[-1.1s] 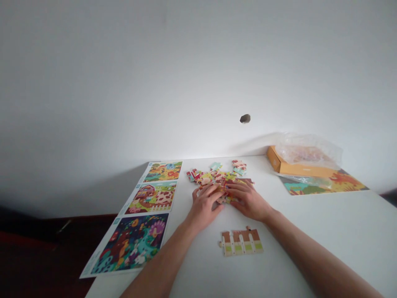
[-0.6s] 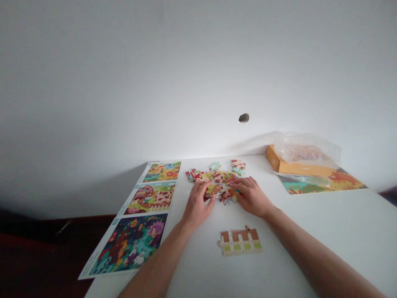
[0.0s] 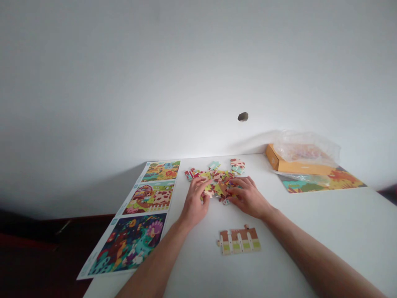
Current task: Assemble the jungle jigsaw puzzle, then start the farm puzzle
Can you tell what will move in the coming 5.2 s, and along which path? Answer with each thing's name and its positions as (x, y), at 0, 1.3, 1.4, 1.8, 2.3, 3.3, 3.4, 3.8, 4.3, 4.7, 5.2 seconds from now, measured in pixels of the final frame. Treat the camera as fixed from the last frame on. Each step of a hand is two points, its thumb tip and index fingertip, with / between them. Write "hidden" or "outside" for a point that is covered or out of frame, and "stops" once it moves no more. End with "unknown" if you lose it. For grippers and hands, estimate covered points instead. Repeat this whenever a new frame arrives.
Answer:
left hand: (206, 194)/(213, 181) (216, 202)/(217, 189) (217, 203)/(219, 190) (210, 194)/(211, 184) (212, 197)/(211, 186) (207, 194)/(204, 185) (207, 194)/(204, 186) (208, 194)/(207, 186) (205, 194)/(208, 186) (218, 202)/(224, 188) (219, 204)/(221, 191)
right hand: (230, 198)/(227, 192) (229, 200)/(236, 189) (229, 203)/(233, 188) (239, 191)/(235, 185) (233, 195)/(235, 189) (237, 192)/(238, 191) (237, 192)/(238, 190) (236, 195)/(236, 186) (236, 189)/(236, 190) (229, 197)/(224, 194) (231, 199)/(220, 187)

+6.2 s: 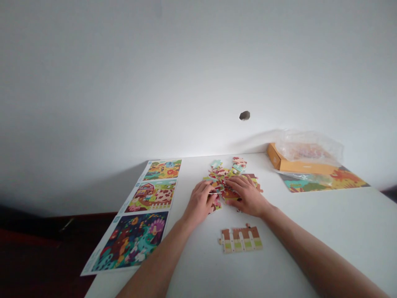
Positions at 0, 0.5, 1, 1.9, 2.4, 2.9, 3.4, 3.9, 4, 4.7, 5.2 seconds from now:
joined fence puzzle section: (242, 240) (242, 240) (239, 229) stops
fence and grass puzzle piece: (215, 190) (208, 185) (214, 194) (218, 222) (219, 228) (218, 228) (216, 229) (215, 230) (216, 230) (219, 230) (213, 236)
left hand: (213, 194)/(215, 193) (208, 187)/(206, 181) (214, 195)/(215, 188) (221, 220)/(222, 214) (231, 249)/(229, 224) (230, 246)/(227, 225) (227, 244)/(222, 226) (225, 243)/(219, 225) (225, 242)/(219, 224) (232, 247)/(225, 224) (227, 238)/(221, 223)
right hand: (227, 201)/(224, 182) (228, 210)/(223, 189) (234, 221)/(226, 185) (236, 230)/(226, 188) stops

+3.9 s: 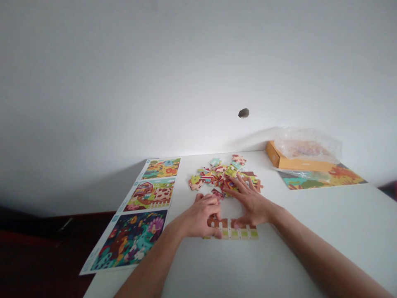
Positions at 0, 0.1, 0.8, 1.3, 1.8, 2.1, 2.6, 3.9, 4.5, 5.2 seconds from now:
joined fence puzzle section: (239, 229) (240, 229) (240, 230) (240, 228) (238, 230) (238, 230) (240, 228) (245, 226) (249, 230) (249, 230)
fence and grass puzzle piece: (214, 228) (214, 228) (218, 227) (210, 235) (209, 234) (210, 233) (210, 233) (218, 233) stops
left hand: (224, 240)/(218, 223) (224, 240)/(218, 222) (231, 245)/(224, 221) (226, 236)/(220, 221) (227, 231)/(220, 221) (221, 229)/(216, 222) (218, 223)/(214, 218) (217, 204)/(214, 204) (217, 206)/(216, 192) (215, 202)/(221, 195)

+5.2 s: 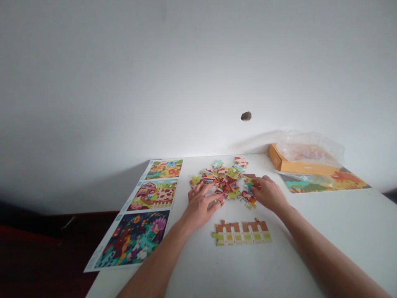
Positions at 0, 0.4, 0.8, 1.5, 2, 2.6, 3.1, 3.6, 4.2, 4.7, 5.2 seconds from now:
brown and green puzzle piece: (249, 178) (249, 178) (249, 178) (248, 178) (248, 181) (232, 189) (222, 198) (222, 201) (221, 201) (216, 200) (214, 200)
teal and brown puzzle piece: (252, 188) (254, 185) (258, 182) (255, 173) (258, 174) stops
left hand: (217, 204)/(223, 197) (214, 201)/(219, 194) (214, 201)/(219, 194) (214, 201)/(220, 194) (214, 201)/(220, 194) (223, 204)/(222, 188) (215, 193)/(218, 188) (216, 193)/(219, 188) (214, 193)/(218, 192) (217, 204)/(216, 190) (216, 199)/(213, 198)
right hand: (255, 187)/(252, 183) (250, 185)/(255, 179) (260, 176)/(260, 177) (251, 182)/(244, 176) (247, 184)/(250, 177) (238, 188)/(242, 183) (230, 197)/(232, 201) (229, 201)/(233, 210) (233, 200)/(236, 207) (236, 197)/(233, 194) (234, 212)/(233, 208)

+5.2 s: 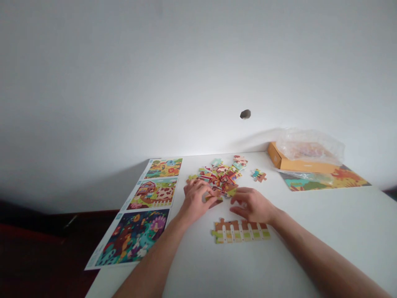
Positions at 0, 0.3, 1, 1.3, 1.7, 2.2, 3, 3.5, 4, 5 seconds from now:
joined fence puzzle section: (251, 231) (251, 232) (252, 231) (253, 231) (253, 232) (253, 231) (254, 232) (254, 232) (254, 231) (259, 231)
fence and grass puzzle piece: (223, 232) (226, 234) (229, 230) (229, 230) (229, 230) (229, 230) (229, 228) (229, 228) (229, 228) (233, 232)
brown and green puzzle piece: (213, 199) (214, 229) (214, 228) (215, 231) (214, 230) (215, 229) (213, 229) (211, 230) (210, 231) (214, 234)
left hand: (215, 198)/(212, 196) (222, 222)/(223, 219) (224, 247)/(222, 222) (224, 246)/(218, 224) (223, 247)/(217, 225) (226, 246)/(218, 223) (226, 241)/(217, 220) (223, 224)/(216, 221) (217, 222)/(210, 220) (221, 226)/(213, 224)
right hand: (233, 210)/(232, 206) (236, 234)/(243, 224) (240, 230)/(245, 223) (241, 230)/(247, 224) (241, 230)/(247, 224) (241, 231)/(247, 224) (241, 230)/(247, 223) (242, 231)/(247, 223) (249, 227)/(252, 220) (253, 219)/(252, 221)

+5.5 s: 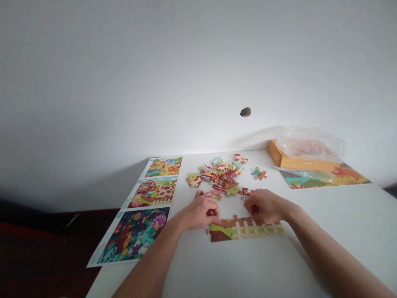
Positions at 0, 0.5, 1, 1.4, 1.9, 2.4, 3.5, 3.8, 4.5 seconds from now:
left hand: (223, 224)/(215, 222) (219, 211)/(215, 212) (214, 198)/(217, 190) (210, 190)/(207, 177) (216, 200)/(218, 184) (216, 200)/(217, 182) (217, 201)/(219, 188) stops
right hand: (258, 217)/(256, 218) (251, 210)/(255, 215) (239, 193)/(230, 183) (237, 195)/(229, 183) (232, 192)/(229, 179) (231, 197)/(225, 184) (236, 198)/(230, 196) (238, 192)/(232, 191) unknown

